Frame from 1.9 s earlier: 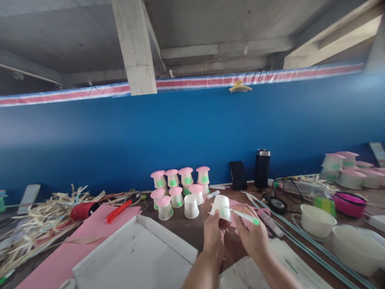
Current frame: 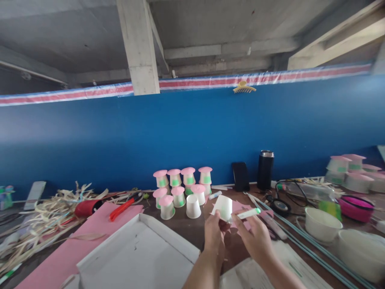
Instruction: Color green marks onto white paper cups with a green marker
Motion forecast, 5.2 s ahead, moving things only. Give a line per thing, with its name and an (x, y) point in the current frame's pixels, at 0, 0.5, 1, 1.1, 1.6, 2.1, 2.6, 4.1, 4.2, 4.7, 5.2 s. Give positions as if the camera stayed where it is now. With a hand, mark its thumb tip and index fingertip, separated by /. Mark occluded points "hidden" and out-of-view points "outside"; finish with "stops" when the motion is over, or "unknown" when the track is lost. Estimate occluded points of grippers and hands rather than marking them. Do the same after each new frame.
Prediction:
left hand: (219, 208)/(222, 211) (217, 207)/(220, 210) (216, 209)/(220, 208) (217, 209)/(222, 207) (230, 214)/(227, 206) (230, 214)/(229, 206) stops

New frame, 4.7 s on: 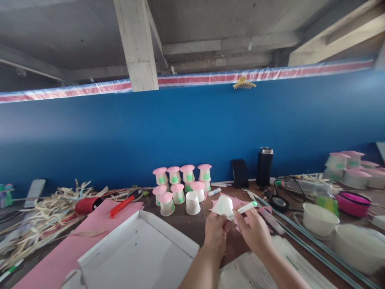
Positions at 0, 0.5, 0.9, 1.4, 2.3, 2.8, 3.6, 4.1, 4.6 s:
green marker with white barrel: (245, 208) (244, 209) (250, 205) (248, 207) (253, 204) (246, 209) (240, 210) (247, 209) (244, 209)
left hand: (230, 213)/(228, 205) (230, 213)/(230, 205) (229, 210)/(226, 202) (226, 210)/(225, 208) (225, 210)/(223, 209) (223, 209)/(221, 208) (224, 210)/(222, 212) stops
right hand: (235, 210)/(234, 211) (234, 211)/(233, 211) (236, 207)/(237, 207) (241, 205)/(242, 205) (242, 204)/(243, 200) (238, 209)/(234, 206) (235, 212)/(231, 209) (238, 210)/(235, 206) (237, 211)/(234, 208)

